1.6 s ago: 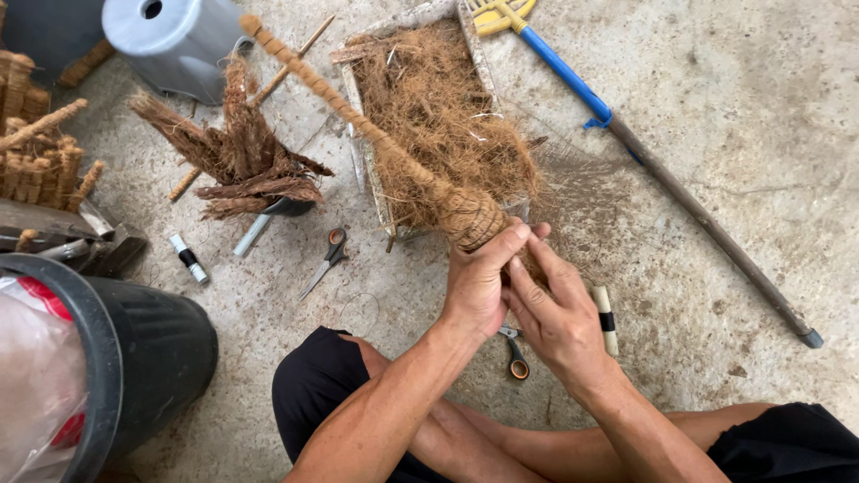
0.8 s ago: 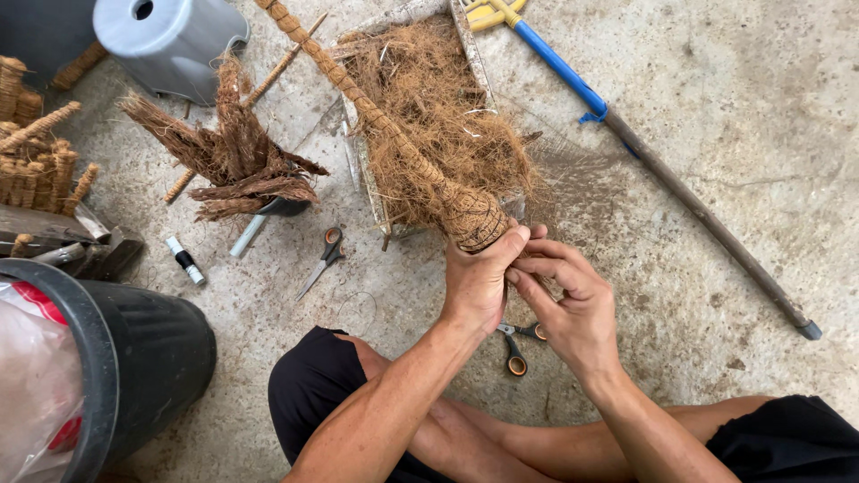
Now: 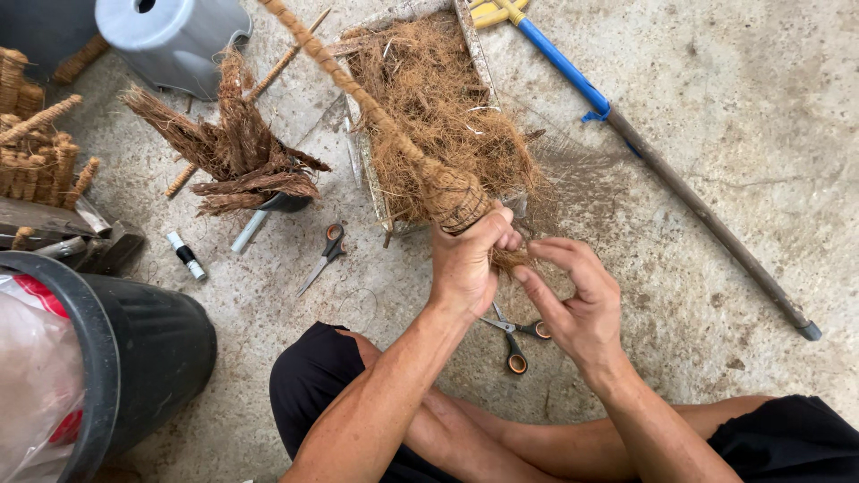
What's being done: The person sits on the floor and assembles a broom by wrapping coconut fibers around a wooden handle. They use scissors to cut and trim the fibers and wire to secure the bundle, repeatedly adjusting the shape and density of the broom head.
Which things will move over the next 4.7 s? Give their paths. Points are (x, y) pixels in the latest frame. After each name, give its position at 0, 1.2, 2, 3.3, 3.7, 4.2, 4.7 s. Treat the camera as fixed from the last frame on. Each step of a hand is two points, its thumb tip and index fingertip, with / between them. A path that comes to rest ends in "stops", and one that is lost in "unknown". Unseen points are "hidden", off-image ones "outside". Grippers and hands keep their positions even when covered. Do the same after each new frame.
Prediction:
coconut-fiber-wrapped broom stick: (458, 201) (506, 218) (538, 228) (587, 247) (581, 251) (579, 258) (593, 248)
left hand: (506, 215)/(498, 212) (551, 252)/(549, 235) (565, 278)/(547, 215) (590, 325)/(542, 196) (566, 300)/(537, 206) (569, 301)/(545, 209) (577, 317)/(538, 197)
right hand: (517, 277)/(526, 252) (523, 290)/(546, 231) (564, 279)/(581, 205) (561, 276)/(578, 216) (554, 279)/(572, 221) (537, 296)/(572, 229) (553, 278)/(586, 218)

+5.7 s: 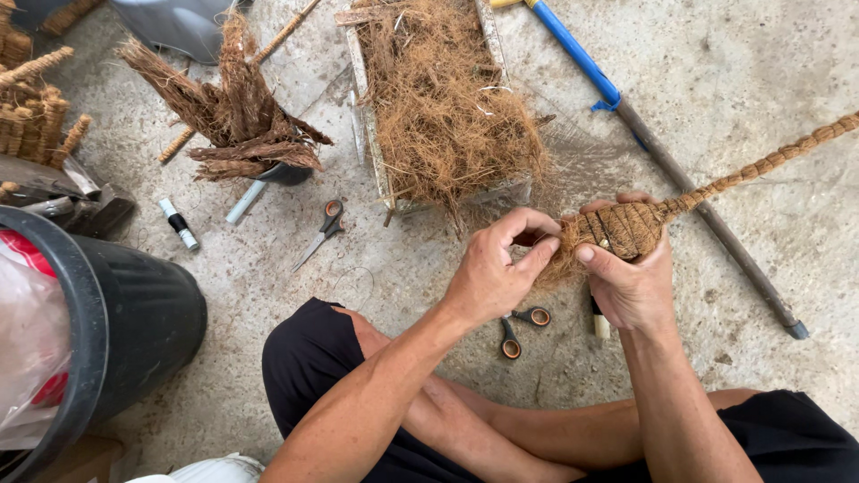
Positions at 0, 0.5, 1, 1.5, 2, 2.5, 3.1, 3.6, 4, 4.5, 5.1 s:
coconut-fiber-wrapped broom stick: (623, 231) (613, 230) (616, 238) (592, 244) (585, 238) (531, 197) (507, 187) (500, 182) (496, 187) (516, 190) (569, 225)
left hand: (553, 246)/(554, 233) (590, 298)/(550, 213) (576, 281)/(574, 203) (548, 263)/(533, 192) (560, 264)/(551, 223) (558, 236)/(553, 213) (544, 221)/(541, 220) (539, 215)/(525, 232) (541, 213)/(528, 225) (553, 227)/(546, 224) (579, 268)/(581, 233)
right hand: (584, 250)/(624, 196) (568, 243)/(615, 199) (573, 251)/(616, 206) (564, 254)/(597, 216) (555, 247)/(589, 213) (551, 266)/(569, 200) (522, 269)/(523, 260) (531, 271)/(529, 260) (517, 267)/(531, 255) (552, 252)/(569, 235) (550, 252)/(579, 194)

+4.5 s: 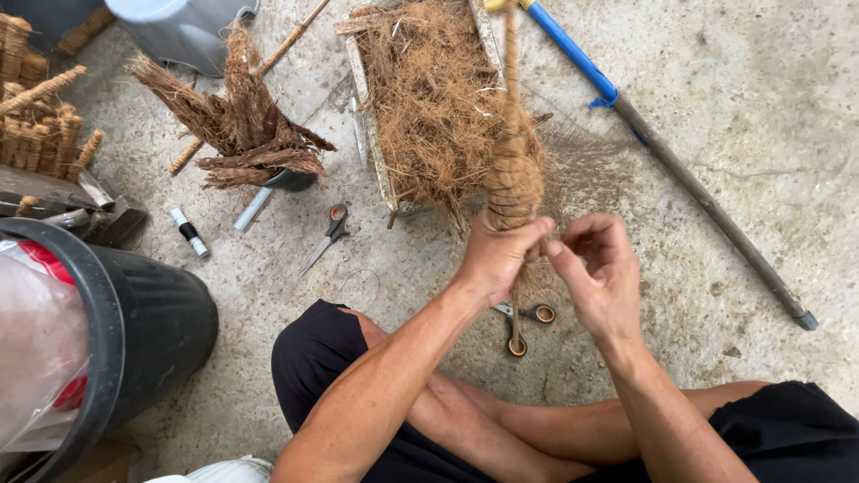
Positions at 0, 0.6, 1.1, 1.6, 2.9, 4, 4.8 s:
coconut-fiber-wrapped broom stick: (513, 189) (566, 222) (612, 207) (621, 205) (605, 206) (385, 153) (400, 141)
left hand: (550, 224)/(544, 222) (577, 265)/(579, 230) (591, 273)/(570, 221) (576, 248)/(573, 226) (576, 236)/(554, 185) (391, 147)/(371, 143) (401, 148)/(402, 143)
right hand: (550, 249)/(566, 232) (547, 249)/(575, 192) (608, 225)/(621, 184) (630, 223)/(624, 182) (606, 223)/(606, 185) (571, 139)/(576, 116) (524, 351)/(529, 319)

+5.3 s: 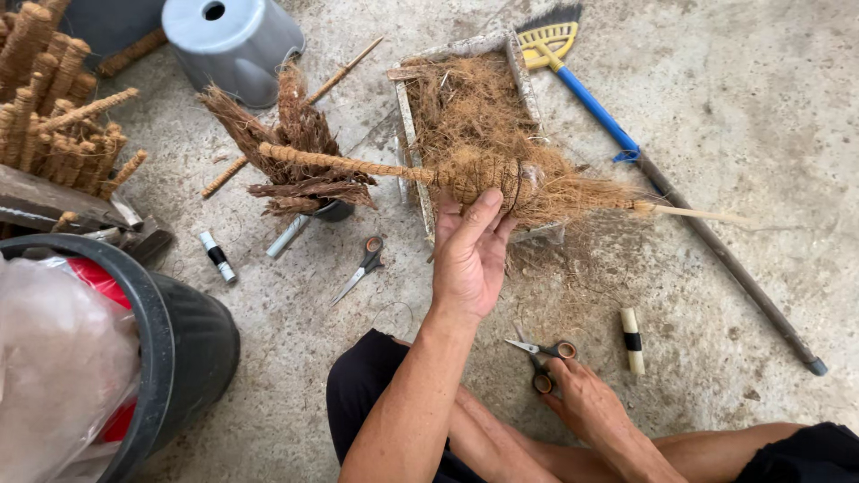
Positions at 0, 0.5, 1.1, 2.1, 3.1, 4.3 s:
coconut-fiber-wrapped broom stick: (478, 178) (489, 186) (497, 198) (580, 246) (586, 262) (590, 262)
black and orange scissors: (542, 356) (535, 354) (540, 353) (616, 306) (630, 301) (706, 290)
left hand: (488, 202)/(470, 184) (498, 215)/(488, 177) (522, 217)/(492, 167) (602, 281)/(585, 222) (594, 298)/(588, 235) (599, 293)/(585, 242)
right hand: (543, 398)/(551, 373) (543, 377)/(536, 345) (545, 372)/(543, 347) (601, 327)/(594, 292) (625, 321)/(603, 309) (670, 288)/(699, 274)

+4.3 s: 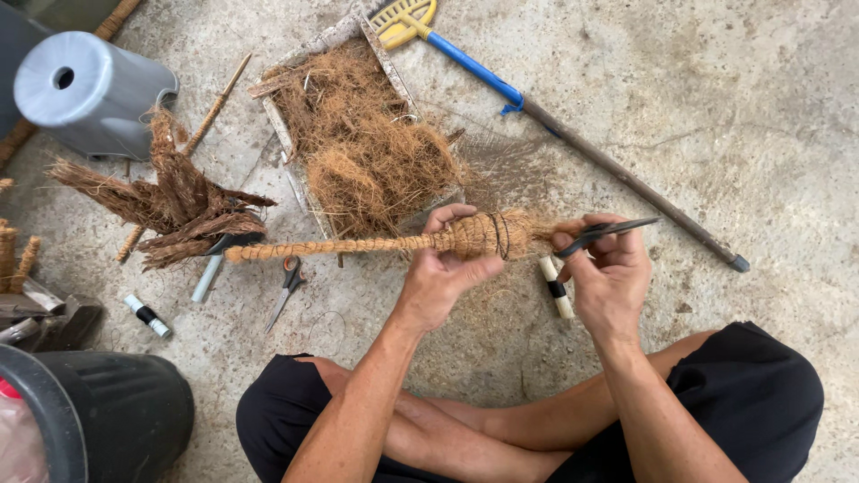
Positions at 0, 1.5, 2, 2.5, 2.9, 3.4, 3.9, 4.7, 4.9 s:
coconut-fiber-wrapped broom stick: (478, 236) (464, 229) (459, 226) (467, 232) (463, 226) (466, 226) (467, 227) (472, 229) (479, 233)
black and orange scissors: (599, 232) (522, 270) (517, 274) (522, 273) (519, 278) (520, 273) (521, 272) (527, 264) (529, 263)
left hand: (491, 265)/(472, 216) (475, 264)/(454, 195) (470, 251)/(450, 196) (477, 262)/(459, 211) (471, 259)/(450, 202) (472, 252)/(451, 203) (474, 259)/(458, 215) (481, 264)/(463, 204) (485, 267)/(473, 213)
right hand: (566, 239)/(590, 218) (511, 301)/(503, 268) (510, 305)/(503, 282) (511, 305)/(503, 275) (507, 308)/(500, 267) (511, 304)/(503, 267) (511, 302)/(504, 266) (516, 294)/(509, 263) (516, 293)/(514, 277)

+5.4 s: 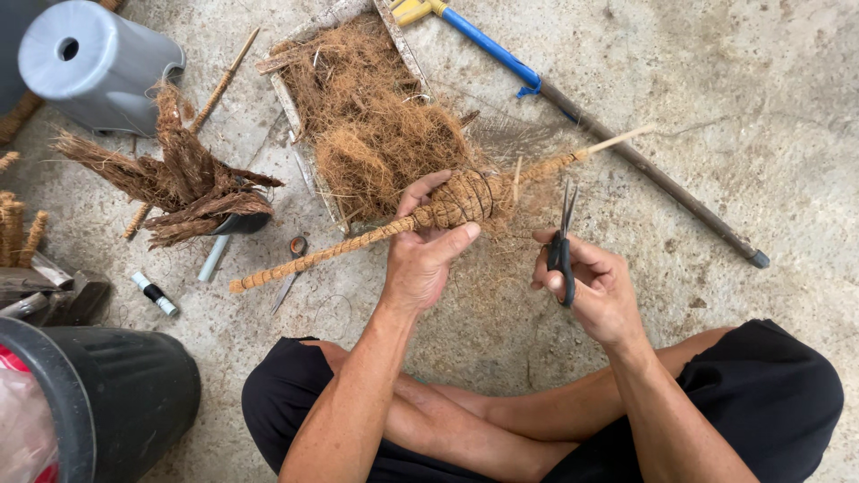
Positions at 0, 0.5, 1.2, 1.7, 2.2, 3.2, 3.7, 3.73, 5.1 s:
coconut-fiber-wrapped broom stick: (464, 200) (481, 214) (481, 215) (471, 205) (471, 208) (484, 211) (496, 221) (496, 221) (477, 215)
black and orange scissors: (561, 250) (534, 260) (532, 256) (547, 257) (536, 266) (547, 262) (551, 258) (551, 258) (607, 239)
left hand: (471, 234)/(447, 178) (491, 243)/(474, 188) (488, 245)/(471, 190) (481, 238)/(452, 177) (480, 245)/(457, 187) (488, 247)/(479, 202) (493, 258)/(493, 218) (492, 258)/(493, 218) (477, 254)/(471, 197)
right hand: (542, 279)/(535, 238) (517, 290)/(526, 240) (518, 288)/(523, 243) (529, 286)/(527, 248) (528, 295)/(517, 262) (541, 291)/(526, 260) (548, 283)/(527, 261) (548, 283)/(527, 261) (567, 246)/(594, 215)

